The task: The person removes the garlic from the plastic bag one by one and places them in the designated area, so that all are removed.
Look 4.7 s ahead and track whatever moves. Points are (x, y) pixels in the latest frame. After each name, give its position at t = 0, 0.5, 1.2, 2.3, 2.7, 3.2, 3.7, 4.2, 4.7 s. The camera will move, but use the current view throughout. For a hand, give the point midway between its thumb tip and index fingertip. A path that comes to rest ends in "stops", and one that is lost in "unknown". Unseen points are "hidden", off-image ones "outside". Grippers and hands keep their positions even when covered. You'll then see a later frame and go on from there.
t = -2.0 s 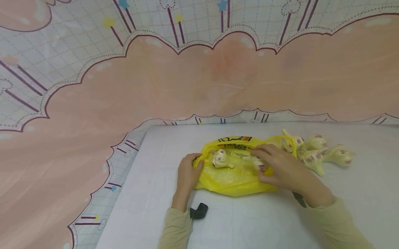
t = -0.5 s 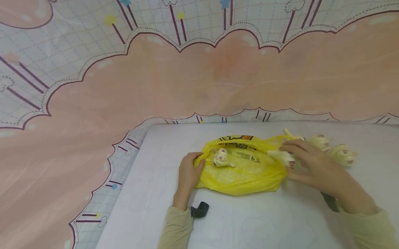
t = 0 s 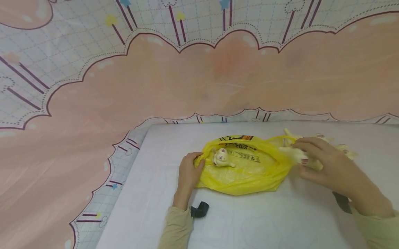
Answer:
white garlic bulb: (299, 157) (305, 158) (313, 158) (313, 156) (309, 159) (308, 162) (307, 166) (305, 169) (304, 169)
right hand: (290, 157) (297, 157) (305, 155) (303, 157) (297, 158) (298, 161) (298, 165) (296, 168) (295, 169)

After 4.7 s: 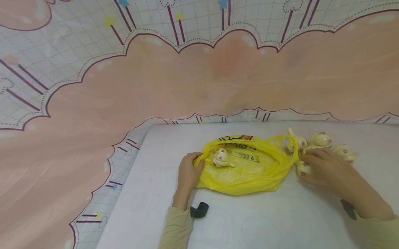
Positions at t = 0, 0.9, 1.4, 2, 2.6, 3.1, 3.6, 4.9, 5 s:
right hand: (295, 168) (295, 160) (295, 156) (278, 152) (264, 154) (251, 155) (241, 156) (219, 159) (219, 160)

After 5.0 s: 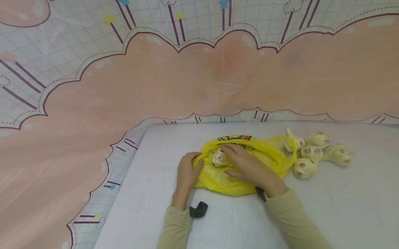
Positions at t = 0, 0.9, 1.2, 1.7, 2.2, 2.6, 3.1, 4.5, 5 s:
white garlic bulb: (219, 158) (218, 159) (219, 161) (219, 162) (222, 162) (226, 160) (233, 157) (256, 151) (269, 149)
right hand: (218, 159) (212, 162) (212, 163) (212, 165) (214, 163) (219, 161) (225, 160) (251, 154) (262, 152)

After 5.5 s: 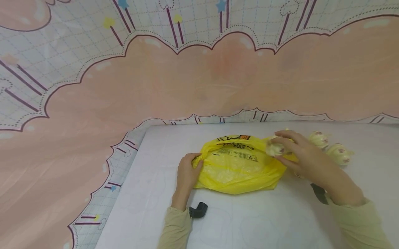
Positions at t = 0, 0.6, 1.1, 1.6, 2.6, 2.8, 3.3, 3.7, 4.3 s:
white garlic bulb: (276, 148) (286, 147) (294, 148) (302, 151) (318, 157) (321, 158) (326, 160) (329, 162) (330, 167)
right hand: (270, 151) (277, 149) (286, 151) (297, 154) (313, 157) (315, 157) (320, 159) (322, 161) (324, 167)

